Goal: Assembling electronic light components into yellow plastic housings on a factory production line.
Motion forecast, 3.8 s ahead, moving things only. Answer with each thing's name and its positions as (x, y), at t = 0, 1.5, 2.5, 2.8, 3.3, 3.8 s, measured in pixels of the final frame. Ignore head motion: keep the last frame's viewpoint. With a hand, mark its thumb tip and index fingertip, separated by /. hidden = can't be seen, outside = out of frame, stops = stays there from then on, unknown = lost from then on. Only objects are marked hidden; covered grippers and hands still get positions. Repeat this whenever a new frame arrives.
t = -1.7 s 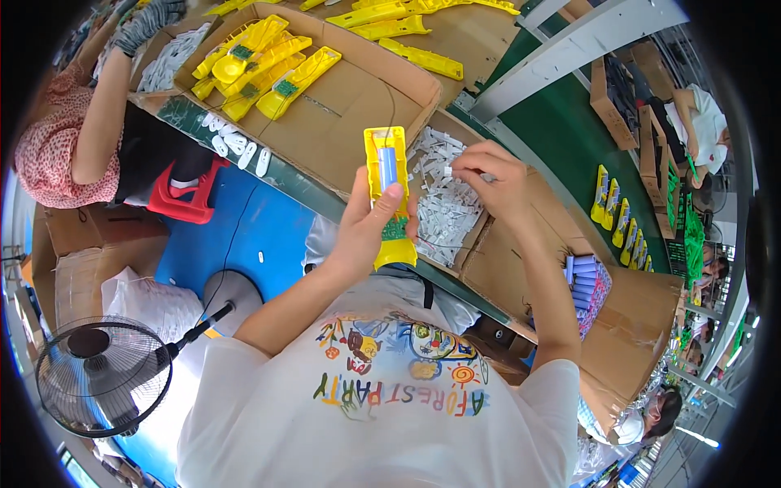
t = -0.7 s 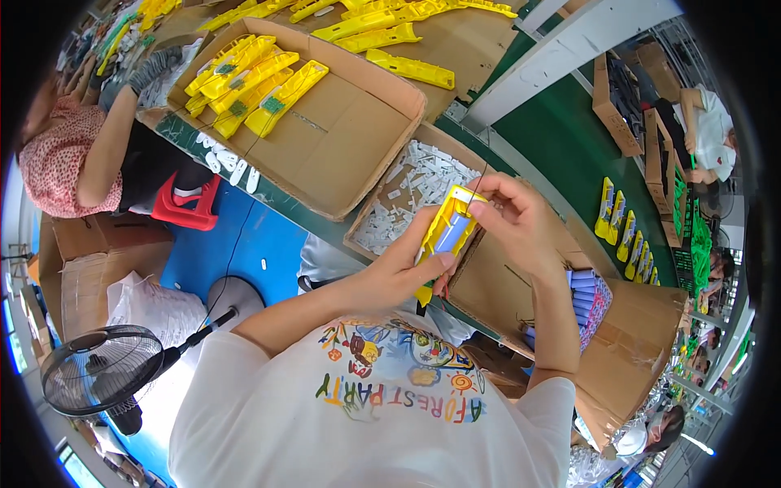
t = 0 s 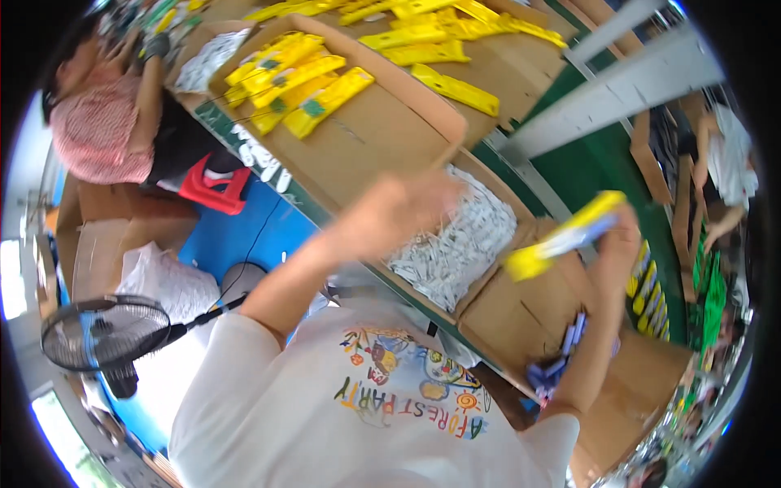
yellow plastic housing: (565, 235) (630, 259) stops
yellow plastic housing: (327, 102) (494, 268) (500, 268) (415, 221) (369, 200) (429, 242)
purple cylindrical battery: hidden hidden (511, 300) (420, 212) (354, 190) (419, 239)
left hand: (446, 211)/(458, 189) (496, 299)/(515, 263) (488, 313)/(512, 266) (420, 267)/(430, 217) (357, 217)/(372, 199) (416, 263)/(426, 246)
right hand: (611, 217)/(610, 197) (507, 300)/(511, 300) (511, 309)/(511, 315) (443, 255)/(453, 248) (429, 268)/(435, 259) (470, 245)/(472, 226)

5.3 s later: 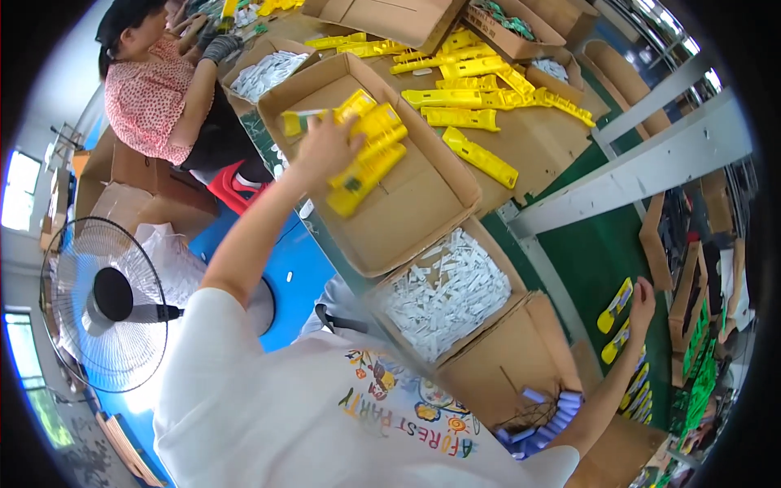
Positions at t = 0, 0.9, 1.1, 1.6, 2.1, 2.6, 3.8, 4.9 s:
yellow plastic housing: (315, 120) (443, 287) (452, 300) (460, 332) (451, 342) (437, 356) (416, 305) (613, 330)
yellow plastic housing: hidden (361, 174) (361, 174) (361, 174) (361, 174) (361, 174) (361, 174) (435, 239)
yellow plastic housing: (350, 112) (376, 176) stops
yellow plastic housing: (369, 129) (398, 185) stops
yellow plastic housing: (370, 151) (404, 212) stops
yellow plastic housing: (367, 179) (418, 233) stops
purple cylindrical battery: hidden (536, 406) (536, 406) (530, 400) (479, 348) (441, 370) (428, 304) hidden
left hand: (364, 138)/(354, 118) (452, 293)/(473, 293) (444, 333)/(477, 296) (451, 358)/(481, 335) (443, 369)/(480, 338) (428, 381)/(439, 331) (429, 320)/(436, 292) (444, 266)/(455, 227)
right hand: (637, 286)/(638, 278) (461, 344)/(457, 325) (475, 350)/(479, 335) (527, 396)/(536, 386) (447, 373)/(452, 350) (464, 333)/(456, 347) (474, 295)/(479, 276) (466, 321)/(463, 295)

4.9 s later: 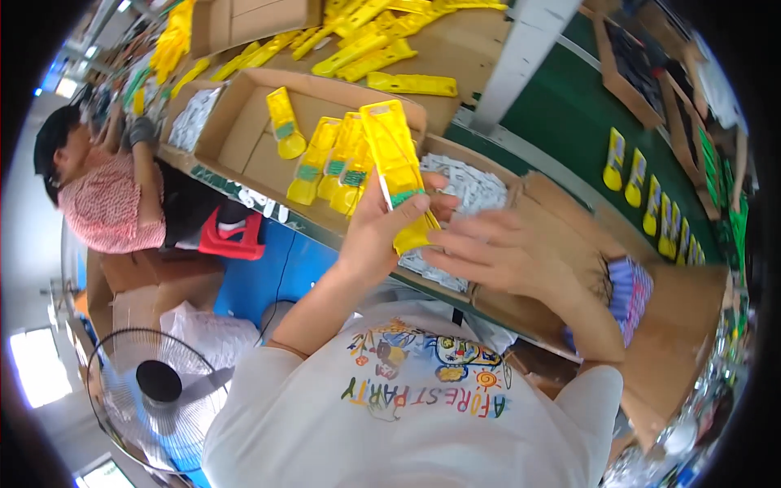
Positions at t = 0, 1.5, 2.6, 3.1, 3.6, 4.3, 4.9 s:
yellow plastic housing: (399, 177) (492, 291) (434, 273) (382, 251) (415, 262) (421, 252) (610, 137)
purple cylindrical battery: hidden (508, 270) (440, 272) (377, 233) (418, 239) (426, 242) (622, 128)
small white plastic clip: hidden hidden hidden hidden (458, 199) (437, 212) hidden
left hand: (418, 195)/(411, 156) (490, 308)/(510, 270) (446, 285)/(443, 266) (371, 230)/(388, 216) (421, 244)/(426, 235) (432, 251)/(432, 234) (321, 127)/(320, 117)
right hand: (470, 237)/(454, 214) (510, 307)/(494, 291) (429, 233)/(442, 235) (468, 170)/(469, 167) (462, 200)/(454, 190) (449, 219)/(463, 228) (634, 119)/(631, 108)

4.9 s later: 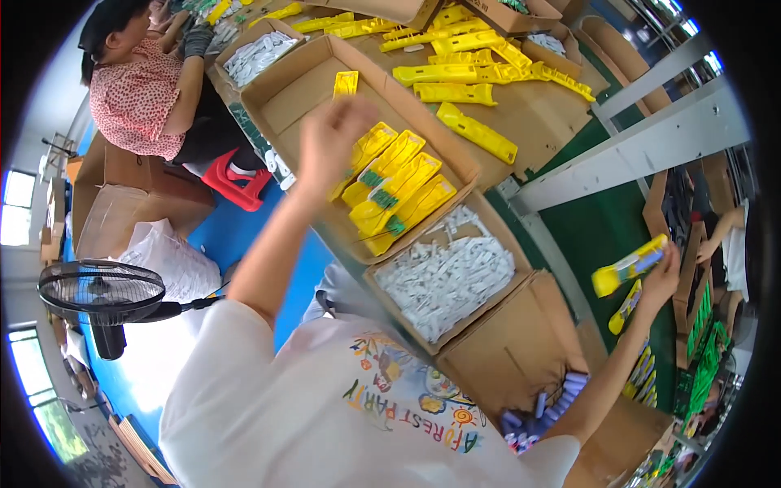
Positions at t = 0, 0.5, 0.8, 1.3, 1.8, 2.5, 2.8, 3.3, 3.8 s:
yellow plastic housing: (630, 265) (621, 311) stops
yellow plastic housing: (344, 98) (444, 241) (457, 297) (461, 333) (470, 338) (405, 272) (416, 288) (414, 303) (574, 272)
purple cylindrical battery: hidden hidden hidden (547, 397) (483, 340) (414, 254) (428, 270) (431, 288) (595, 267)
small white plastic clip: hidden hidden hidden hidden hidden (470, 235) (476, 254) (456, 260) hidden
left hand: (382, 132)/(385, 121) (452, 253)/(458, 217) (445, 315)/(472, 283) (451, 353)/(476, 327) (457, 357)/(483, 326) (405, 290)/(420, 251) (418, 287)/(437, 269) (420, 304)/(441, 290) (415, 218)/(424, 201)
right hand: (659, 260)/(662, 250) (513, 284)/(506, 263) (468, 324)/(470, 317) (542, 393)/(552, 392) (471, 354)/(471, 369) (480, 247)/(482, 237) (485, 267)/(484, 255) (474, 300)/(468, 283) (623, 260)/(618, 244)

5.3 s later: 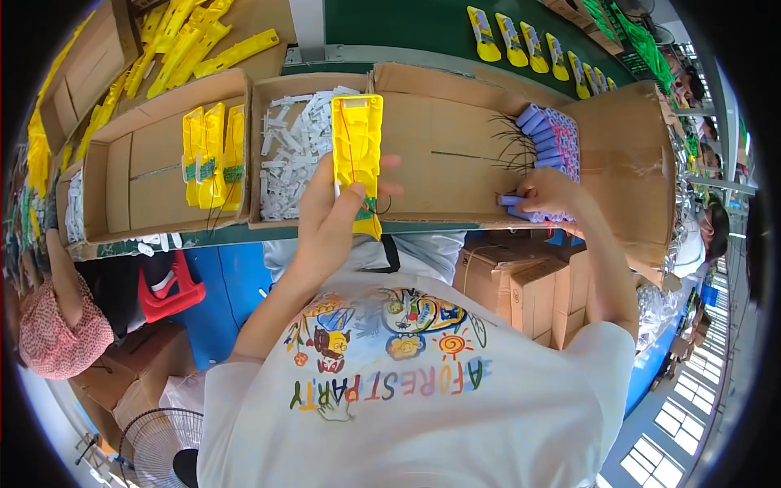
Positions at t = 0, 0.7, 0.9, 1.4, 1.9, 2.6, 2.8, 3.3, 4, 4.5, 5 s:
yellow plastic housing: (359, 165) (394, 194) (377, 185) (235, 208) (307, 191) (464, 8) (478, 40) (459, 29) stops
yellow plastic housing: (194, 156) (194, 156) (194, 156) (194, 156) (194, 156) (194, 156) (191, 152) (279, 158) (371, 177) (364, 188) (233, 220)
purple cylindrical battery: (514, 200) (413, 181) (379, 177) (226, 188) (297, 169) outside hidden hidden hidden hidden hidden
purple cylindrical battery: hidden hidden hidden hidden hidden hidden hidden hidden (482, 151) (368, 180) (222, 201)
small white plastic clip: hidden hidden hidden (300, 130) (311, 111) hidden hidden hidden hidden hidden hidden
left hand: (359, 182)/(366, 150) (401, 203)/(403, 168) (387, 202)/(386, 158) (247, 208)/(240, 183) (307, 194)/(310, 168) (200, 158)/(185, 140) (197, 167)/(182, 147) (295, 165)/(281, 126) (385, 197)/(373, 154) (381, 204)/(363, 149) (246, 228)/(234, 188)
right hand: (521, 211)/(524, 202) (423, 190)/(386, 171) (395, 193)/(356, 164) (311, 131)/(307, 121) (321, 117)/(312, 106) outside (488, 4)/outside (335, 162)/(307, 152) (500, 164)/(483, 154) (377, 182)/(337, 150) (294, 138)/(301, 132)

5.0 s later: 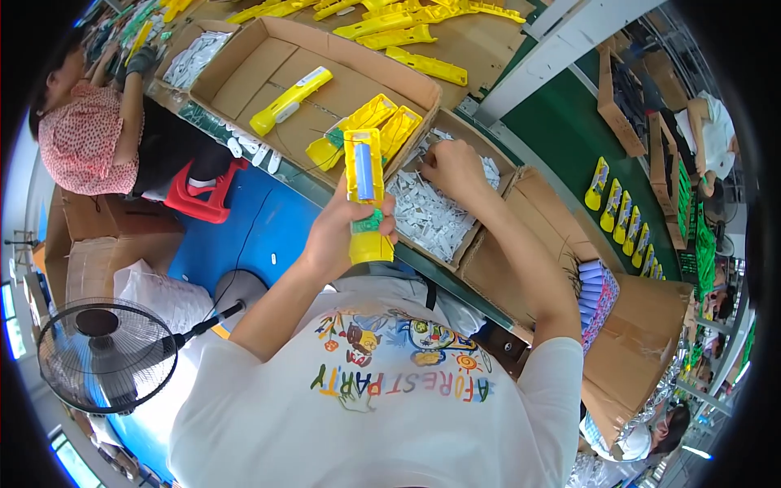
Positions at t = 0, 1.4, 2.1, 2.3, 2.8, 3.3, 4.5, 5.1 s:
yellow plastic housing: (367, 195) (598, 152) (586, 170) stops
yellow plastic housing: (348, 128) (360, 127) (465, 210) (472, 220) (493, 252) (478, 232) (419, 223) (440, 225)
purple cylindrical battery: (364, 172) (608, 145) hidden hidden hidden hidden hidden hidden
purple cylindrical battery: hidden hidden (569, 289) (569, 289) (564, 247) (488, 234) (414, 204) (443, 211)
left hand: (371, 210)/(377, 170) (335, 147)/(335, 116) (458, 230)/(470, 189) (460, 221)/(467, 199) (484, 271)/(496, 238) (470, 262)/(474, 218) (435, 224)/(436, 213) (451, 236)/(447, 214)
right hand: (426, 167)/(433, 166) (616, 130)/(614, 128) (473, 217)/(471, 211) (464, 244)/(468, 242) (546, 262)/(556, 248) (473, 217)/(490, 222) (471, 176)/(464, 160) (477, 172)/(480, 168)

